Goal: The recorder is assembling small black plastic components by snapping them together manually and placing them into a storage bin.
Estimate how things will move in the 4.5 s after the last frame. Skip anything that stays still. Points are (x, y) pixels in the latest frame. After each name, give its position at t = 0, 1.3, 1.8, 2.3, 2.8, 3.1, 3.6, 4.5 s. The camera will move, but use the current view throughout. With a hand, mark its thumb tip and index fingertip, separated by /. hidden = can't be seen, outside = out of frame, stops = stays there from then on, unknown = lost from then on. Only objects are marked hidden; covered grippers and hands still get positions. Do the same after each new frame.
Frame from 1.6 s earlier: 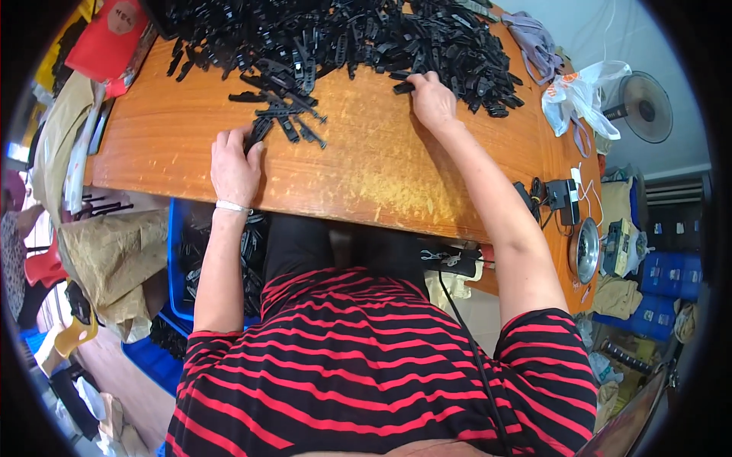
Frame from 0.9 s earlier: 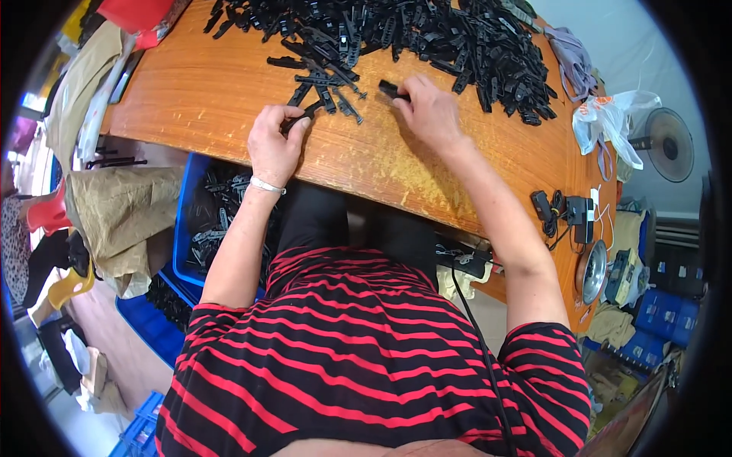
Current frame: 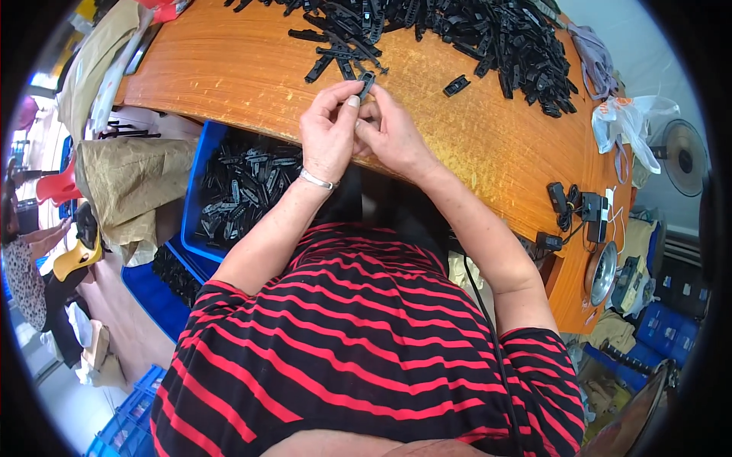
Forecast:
black slotted plastic strip: (364, 88) (349, 108) (297, 129) hidden hidden hidden hidden hidden
black plastic clip base: hidden (350, 115) (298, 135) hidden hidden hidden hidden hidden
black plastic clip base: (456, 86) (456, 86) (456, 86) (421, 98) (372, 109) (372, 109) (371, 111) (328, 127)
black slotted plastic strip: (345, 67) (345, 67) (345, 67) (344, 74) (354, 63) (370, 77) (371, 103) (330, 122)
left hand: (356, 99)/(360, 88) (339, 99)/(330, 101) (281, 121)/(273, 122) (335, 74)/(348, 62) (343, 69)/(347, 60) (361, 81)/(365, 65) (363, 90)/(356, 91) (308, 118)/(299, 119)
right hand: (354, 117)/(356, 92) (359, 108)/(378, 107) (387, 105)/(400, 104) (427, 107)/(431, 95) (380, 90)/(388, 80) (390, 83)/(385, 86) (384, 102)/(390, 109) (387, 111)/(398, 118)

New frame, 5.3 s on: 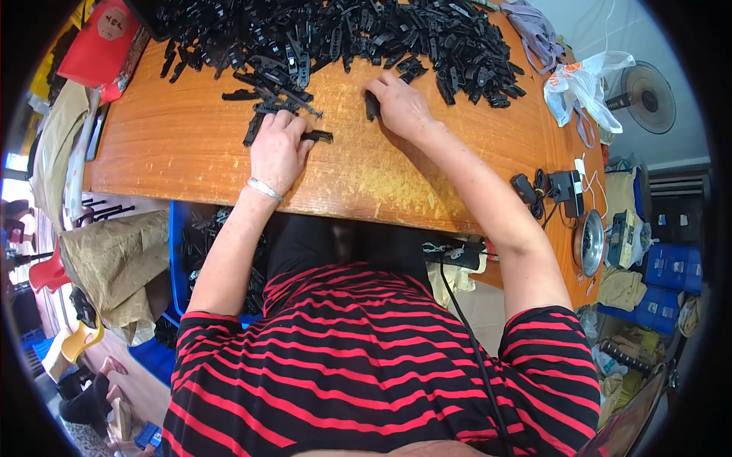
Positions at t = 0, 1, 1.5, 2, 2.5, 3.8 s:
black slotted plastic strip: (316, 136) (286, 143) (312, 155) (316, 158) (314, 159) (254, 208)
black plastic clip base: (372, 105) (307, 156) (313, 164) (317, 167) (314, 166) (254, 212)
left hand: (306, 141)/(306, 129) (304, 135)/(293, 138) (302, 139)/(297, 140) (305, 146)/(297, 148) (304, 144)/(297, 148) (242, 189)/(235, 193)
right hand: (385, 95)/(373, 83) (312, 153)/(314, 139) (324, 154)/(331, 159) (325, 158)/(337, 159) (324, 160)/(333, 161) (337, 161)/(351, 151)

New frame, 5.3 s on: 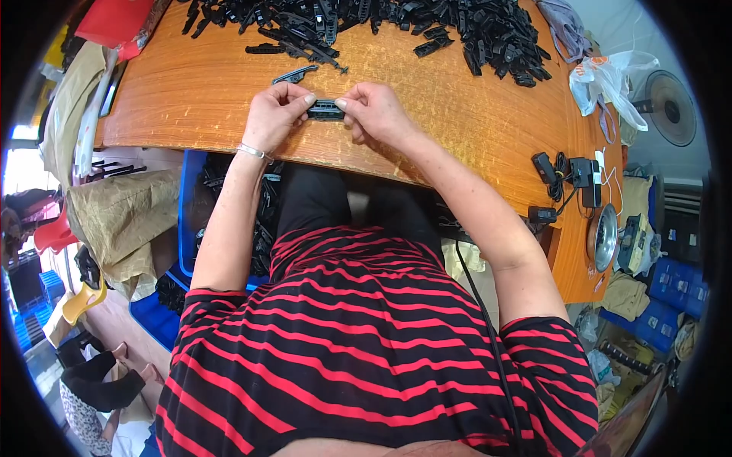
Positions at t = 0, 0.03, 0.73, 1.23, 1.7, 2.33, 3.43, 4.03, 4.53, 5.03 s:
black slotted plastic strip: (294, 75) (294, 75) (294, 75) (294, 75) (293, 68) (314, 67) (329, 96) (330, 96) (232, 172) hidden
black plastic clip base: (432, 46) (432, 46) (432, 46) (432, 46) (400, 68) hidden (332, 104) (332, 105) hidden hidden
left hand: (313, 96)/(309, 99) (313, 97)/(309, 99) (313, 101)/(304, 104) (212, 154)/(209, 157) (293, 82)/(286, 71) (321, 76)/(312, 81) (321, 90)/(313, 94) (321, 98)/(308, 94) (232, 177)/(230, 174) (307, 99)/(306, 100)
right hand: (338, 101)/(344, 106) (337, 101)/(344, 108) (332, 110)/(348, 113) (405, 79)/(411, 75) (404, 76)/(408, 65) (315, 107)/(323, 74) (337, 92)/(345, 96) (338, 102)/(355, 98) (322, 90)/(332, 86) (336, 90)/(348, 86)

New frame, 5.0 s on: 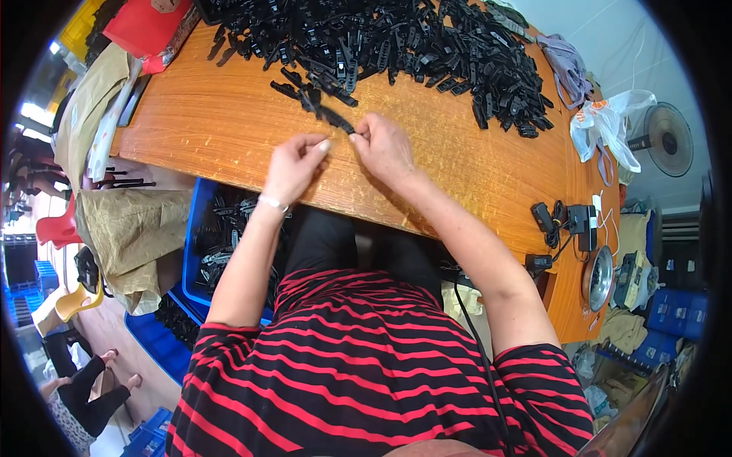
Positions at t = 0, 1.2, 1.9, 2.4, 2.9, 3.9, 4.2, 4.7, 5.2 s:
black slotted plastic strip: (337, 120) (333, 135) (329, 136) (350, 139) (360, 139) (358, 144) (353, 156) (362, 154) (296, 176)
black plastic clip base: hidden hidden (482, 109) (365, 147) (358, 150) (357, 151) (354, 161) (361, 160) (297, 181)
left hand: (325, 143)/(324, 143) (341, 136)/(340, 134) (325, 129)/(334, 124) (339, 139)/(344, 135) (353, 135)/(350, 132) (349, 141)/(333, 138) (341, 150)/(331, 139) (351, 164)/(344, 151) (286, 186)/(285, 176)
right hand: (353, 136)/(364, 133) (335, 165)/(351, 166) (474, 116)/(481, 110) (375, 146)/(379, 134) (369, 136)/(371, 139) (362, 143)/(378, 141) (359, 153)/(373, 150) (369, 164)/(374, 149) (371, 178)/(375, 161)

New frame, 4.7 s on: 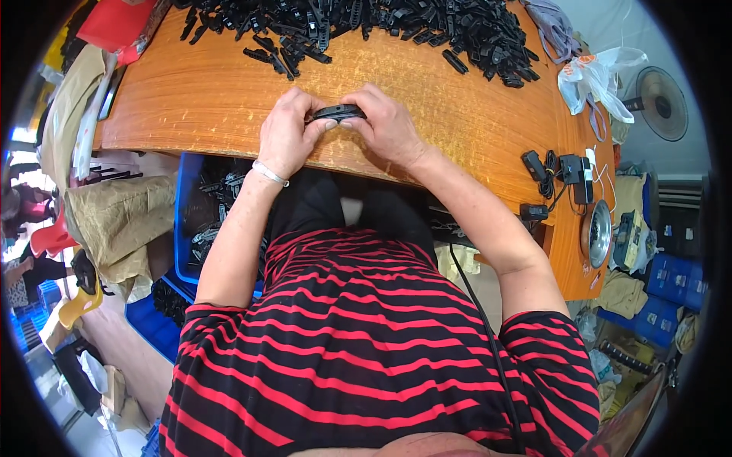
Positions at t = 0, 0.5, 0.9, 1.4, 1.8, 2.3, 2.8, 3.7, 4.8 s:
black slotted plastic strip: (337, 110) (273, 140) hidden hidden hidden hidden hidden hidden hidden
black plastic clip base: (337, 115) (274, 145) hidden hidden hidden hidden hidden hidden hidden
black plastic clip base: (455, 62) (455, 62) (457, 63) (337, 98) (309, 111) (309, 112) (311, 112) (242, 168) hidden
black slotted plastic strip: (258, 56) (258, 56) (258, 56) (261, 65) (281, 82) (309, 103) (311, 104) (244, 162) hidden
left hand: (327, 121)/(319, 108) (263, 150)/(261, 141) (201, 147)/(196, 139) (252, 69)/(254, 55) (267, 90)/(260, 85) (300, 91)/(294, 97) (302, 96)/(290, 100) (226, 156)/(219, 164) (287, 83)/(289, 67)
right hand: (345, 118)/(349, 103) (348, 132)/(352, 115) (458, 69)/(464, 60) (346, 106)/(352, 95) (316, 97)/(321, 80) (319, 97)/(325, 101) (318, 101)/(331, 104) (373, 95)/(385, 99) (451, 80)/(449, 70)

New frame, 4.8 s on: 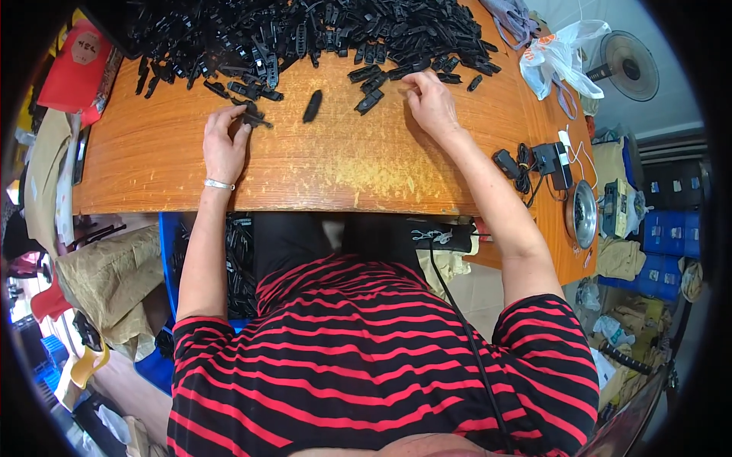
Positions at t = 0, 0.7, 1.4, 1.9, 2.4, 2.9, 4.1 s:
black slotted plastic strip: (254, 118) (265, 121) (267, 121) (286, 133) (281, 133) (282, 135) hidden
black plastic clip base: (312, 106) (289, 125) (276, 142) (287, 140) (284, 139) (283, 141) hidden
black plastic clip base: (369, 102) (369, 102) (369, 102) (369, 102) (369, 102) (369, 102) (295, 139)
left hand: (244, 126)/(242, 108) (256, 130)/(248, 125) (260, 128)/(261, 125) (272, 126)/(267, 127) (268, 130)/(262, 134) (269, 133)/(258, 138) (242, 116)/(241, 103)
right hand: (408, 90)/(404, 80) (297, 127)/(292, 114) (282, 119)/(276, 114) (287, 125)/(294, 128) (281, 127)/(292, 127) (283, 134)/(301, 125) (301, 131)/(303, 133)

